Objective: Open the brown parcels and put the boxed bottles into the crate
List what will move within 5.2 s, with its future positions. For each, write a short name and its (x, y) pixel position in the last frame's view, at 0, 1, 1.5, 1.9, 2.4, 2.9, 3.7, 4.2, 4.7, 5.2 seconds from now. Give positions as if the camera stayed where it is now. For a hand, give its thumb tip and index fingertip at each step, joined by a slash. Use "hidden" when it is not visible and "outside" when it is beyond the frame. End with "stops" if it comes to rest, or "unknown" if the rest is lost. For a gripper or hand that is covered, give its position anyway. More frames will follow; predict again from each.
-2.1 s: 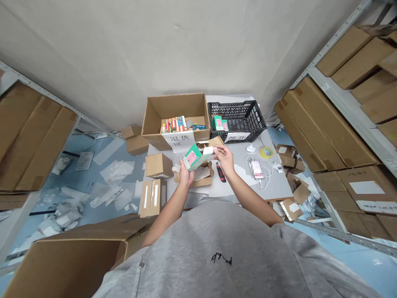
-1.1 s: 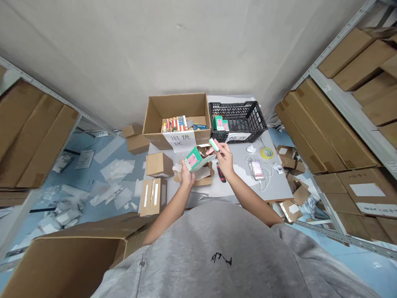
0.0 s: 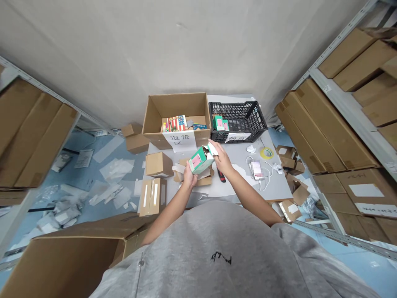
green and pink bottle box: (201, 160) (201, 159) (201, 158) (202, 157) (211, 156) (219, 158) (232, 118) (231, 131) (234, 126) (234, 124)
opened brown parcel with white wrapping: (201, 178) (201, 178) (201, 178) (201, 178) (201, 178) (201, 178) (201, 178) (201, 178) (201, 178) (197, 163)
left hand: (187, 160)/(194, 158) (188, 159)/(195, 157) (186, 158)/(193, 158) (183, 157)/(191, 156) (203, 163)/(205, 164) (216, 159)/(217, 155) (239, 109)/(235, 108) unknown
right hand: (214, 154)/(207, 140) (213, 152)/(209, 141) (212, 150)/(210, 138) (214, 151)/(213, 139) (224, 142)/(222, 142) (226, 143)/(226, 138) (238, 115)/(238, 110) (232, 127)/(231, 127) (239, 123)/(236, 120) (208, 176)/(206, 173)

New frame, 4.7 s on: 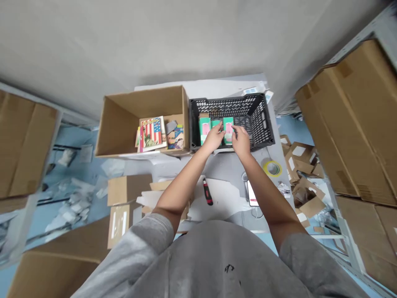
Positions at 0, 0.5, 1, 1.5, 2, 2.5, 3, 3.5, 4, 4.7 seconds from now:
opened brown parcel with white wrapping: (158, 197) (166, 203) (170, 204) (194, 205) (367, 211) hidden hidden hidden hidden hidden
flat brown parcel with white labels: (122, 225) (122, 225) (122, 225) (122, 225) (122, 225) (122, 225) (121, 225) (148, 222) (176, 195) (175, 195)
red and black utility knife: (208, 193) (208, 193) (208, 193) (208, 193) (208, 193) (208, 193) (208, 193) (208, 193) (208, 193) (205, 182)
left hand: (221, 127)/(221, 125) (150, 210)/(150, 201) (160, 207)/(158, 196) (177, 204)/(176, 192) (303, 187)/(304, 157) (176, 200)/(174, 187) (135, 230)/(108, 226) (145, 238)/(138, 213) (173, 206)/(166, 186) (175, 200)/(155, 196)
right hand: (230, 133)/(228, 128) (184, 208)/(183, 203) (190, 202)/(198, 187) (215, 211)/(224, 196) (353, 251)/(395, 254) (211, 192)/(209, 182) (141, 216)/(138, 208) (166, 207)/(166, 200) (188, 200)/(190, 189) (206, 191)/(208, 183)

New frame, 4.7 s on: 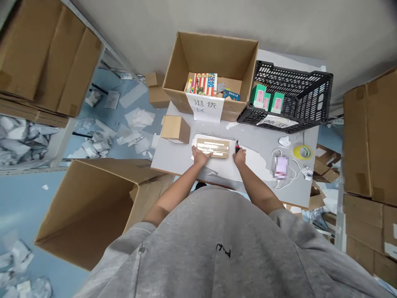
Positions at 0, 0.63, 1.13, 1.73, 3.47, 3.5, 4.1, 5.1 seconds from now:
red and black utility knife: (237, 148) (215, 145) (212, 146) (208, 148) (238, 151) (239, 150) (232, 153) (224, 160)
left hand: (211, 153)/(194, 145) (195, 151)/(194, 151) (190, 150)/(192, 152) unknown
right hand: (237, 154)/(239, 149) (211, 145)/(211, 142) unknown

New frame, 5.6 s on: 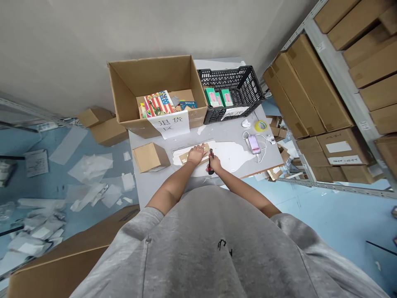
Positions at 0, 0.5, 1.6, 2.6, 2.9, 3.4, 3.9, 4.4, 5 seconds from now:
red and black utility knife: (211, 161) (215, 157) (218, 158) (218, 160) (219, 159) (215, 152) (214, 154) (213, 151) (211, 160)
left hand: (207, 152)/(204, 144) (207, 151)/(204, 143) (212, 160)/(206, 154) (211, 160)/(206, 156) (209, 160)/(206, 146) (196, 148)/(181, 144) (198, 157)/(193, 145) (201, 159)/(193, 151) (202, 155)/(197, 148)
right hand: (209, 153)/(208, 157) (212, 151)/(212, 155) (216, 157)/(214, 151) (216, 158)/(213, 152) (218, 159)/(216, 153) (209, 157)/(213, 148) (206, 164)/(212, 152) (205, 158)/(212, 147) (209, 156)/(208, 159)

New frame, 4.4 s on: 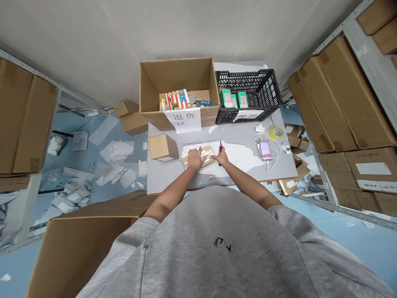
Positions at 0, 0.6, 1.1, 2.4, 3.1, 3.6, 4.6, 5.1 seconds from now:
red and black utility knife: (220, 151) (216, 159) (212, 159) (219, 146) (222, 157) (223, 160) (225, 152) (224, 155)
left hand: (207, 156)/(201, 148) (209, 153)/(205, 145) (208, 150)/(203, 145) (216, 161)/(211, 152) (217, 161)/(212, 155) (217, 162)/(213, 156) (198, 166)/(194, 154) (193, 163)/(190, 154)
right hand: (211, 157)/(220, 147) (215, 154)/(214, 157) (210, 153)/(209, 156) (210, 149)/(215, 147) (220, 158)/(219, 153) (220, 159)/(218, 155) (226, 161)/(227, 150) (212, 161)/(214, 148)

